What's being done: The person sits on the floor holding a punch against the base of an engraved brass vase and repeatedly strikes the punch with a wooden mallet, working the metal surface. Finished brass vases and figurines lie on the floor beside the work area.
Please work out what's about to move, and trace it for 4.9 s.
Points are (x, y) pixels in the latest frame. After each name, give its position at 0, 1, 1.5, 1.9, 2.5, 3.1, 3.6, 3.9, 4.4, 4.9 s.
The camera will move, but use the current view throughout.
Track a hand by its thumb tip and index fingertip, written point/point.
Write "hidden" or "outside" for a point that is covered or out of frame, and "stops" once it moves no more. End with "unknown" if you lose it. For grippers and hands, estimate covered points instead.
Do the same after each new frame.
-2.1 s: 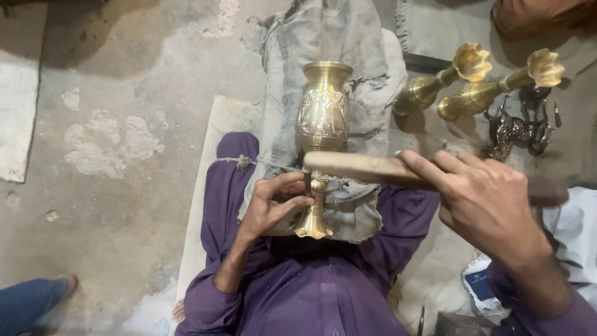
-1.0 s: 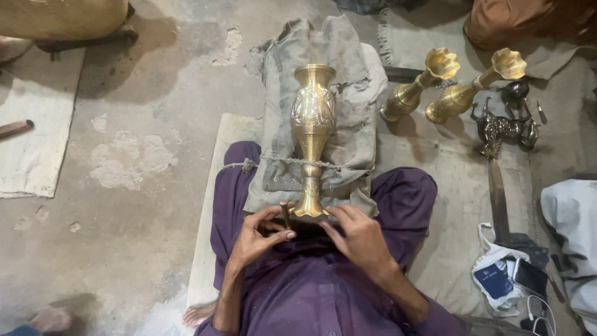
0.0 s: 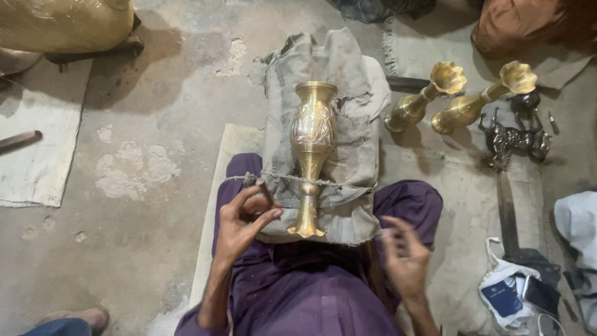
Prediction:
wooden mallet stick: (376, 273) (435, 204) (404, 184) (407, 174) (405, 175) (404, 168) (407, 176) (401, 170) (407, 176) (406, 176)
metal punch: (266, 195) (317, 189) stops
left hand: (277, 212)/(270, 185) (312, 206)/(317, 178) (313, 205)/(317, 177) (313, 206)/(317, 179) (313, 206)/(317, 178) stops
right hand: (385, 233)/(385, 217) (421, 232)/(436, 199) (419, 211)/(410, 163) (417, 207)/(406, 160) (417, 200)/(407, 156) (420, 194)/(407, 154) (424, 192)/(402, 156) (422, 188)/(402, 152) (428, 191)/(406, 157) (426, 185)/(398, 156)

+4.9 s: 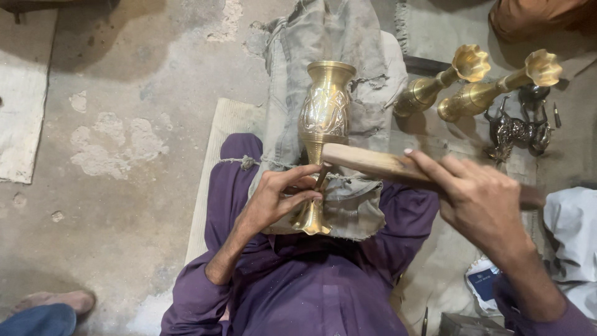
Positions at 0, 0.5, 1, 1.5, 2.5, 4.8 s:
wooden mallet stick: (427, 175) (426, 177) (421, 165) (425, 154) (428, 165) (458, 242)
right hand: (440, 182)/(414, 150) (439, 188)/(421, 149) (441, 186)/(422, 144) (441, 177)/(422, 140) (441, 171)/(413, 140) (385, 224)/(402, 221)

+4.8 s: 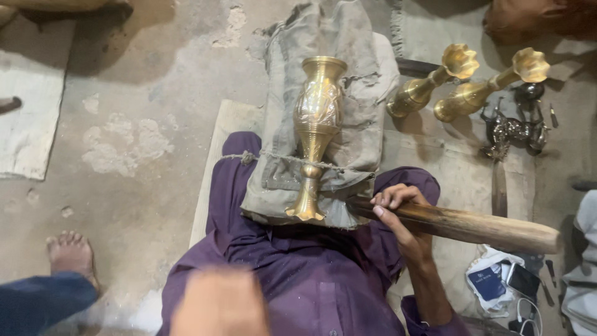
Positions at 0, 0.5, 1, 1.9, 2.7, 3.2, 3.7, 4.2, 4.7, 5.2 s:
wooden mallet stick: (448, 223) (457, 191) (401, 180) (380, 190) (408, 191) (413, 186) (422, 180) (423, 184) (413, 185) (409, 186)
metal punch: hidden (282, 173) (315, 172) (334, 180) (334, 178) (333, 178) stops
right hand: (377, 210)/(393, 206) (369, 206)/(377, 200) (382, 215)/(393, 194) (387, 213)/(389, 178) (408, 214)/(407, 171) (414, 215)/(413, 173) (418, 214)/(417, 168) (418, 208)/(420, 165) (424, 206)/(416, 167) (424, 208)/(416, 166)

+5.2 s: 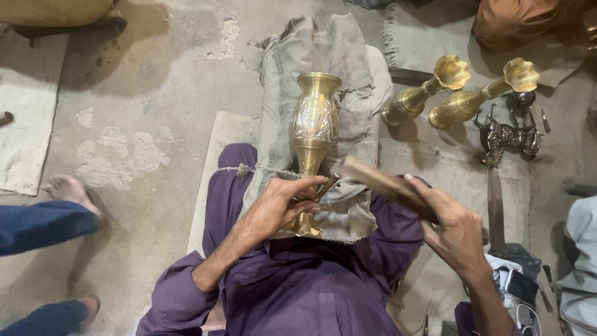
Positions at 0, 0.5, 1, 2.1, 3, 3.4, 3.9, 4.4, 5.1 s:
wooden mallet stick: (406, 196) (407, 194) (401, 195) (412, 194) (413, 191) (421, 182) (407, 181) (424, 172) (413, 191)
right hand: (422, 217)/(412, 176) (419, 214)/(408, 174) (417, 210)/(409, 168) (423, 206)/(410, 166) (428, 205)/(410, 167) (425, 202)/(417, 160) (430, 202)/(410, 160) (424, 199)/(422, 153) (427, 207)/(404, 166)

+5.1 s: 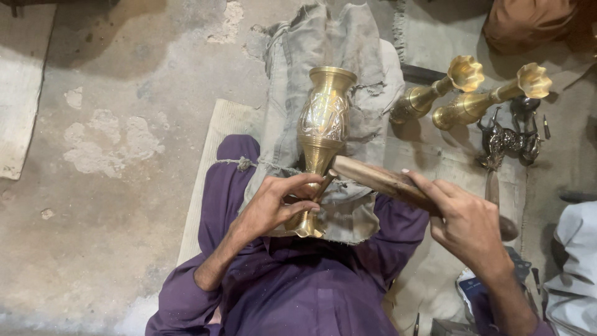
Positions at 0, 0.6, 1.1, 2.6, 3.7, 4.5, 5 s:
wooden mallet stick: (420, 195) (413, 177) (423, 178) (423, 177) (414, 179) (417, 188) (414, 189)
right hand: (433, 212)/(413, 169) (427, 202)/(416, 159) (427, 202)/(419, 160) (428, 202)/(416, 161) (426, 205)/(421, 158) (423, 200)/(413, 161) (427, 206)/(412, 162)

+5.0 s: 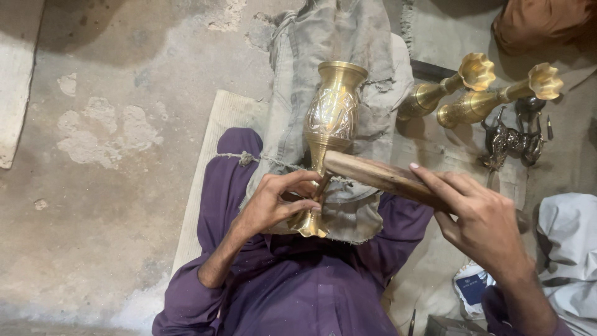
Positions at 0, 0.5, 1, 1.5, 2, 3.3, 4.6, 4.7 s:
wooden mallet stick: (422, 189) (423, 184) (421, 182) (425, 183) (423, 178) hidden (358, 246) (363, 249)
metal punch: (321, 187) (323, 184) (321, 185) (319, 184) (316, 182) (277, 216) (285, 166) (299, 170)
left hand: (317, 207)/(320, 176) (316, 204)/(322, 175) (316, 204)/(319, 174) (315, 206)/(317, 174) (315, 205)/(316, 172) (286, 216)/(290, 202) (296, 180)/(290, 146) (306, 186)/(303, 150)
right hand: (434, 207)/(421, 162) (442, 204)/(427, 158) (433, 200)/(422, 154) (435, 199)/(420, 152) (430, 194)/(416, 146) (325, 236)/(336, 219) (351, 260)/(369, 243) (356, 254)/(368, 240)

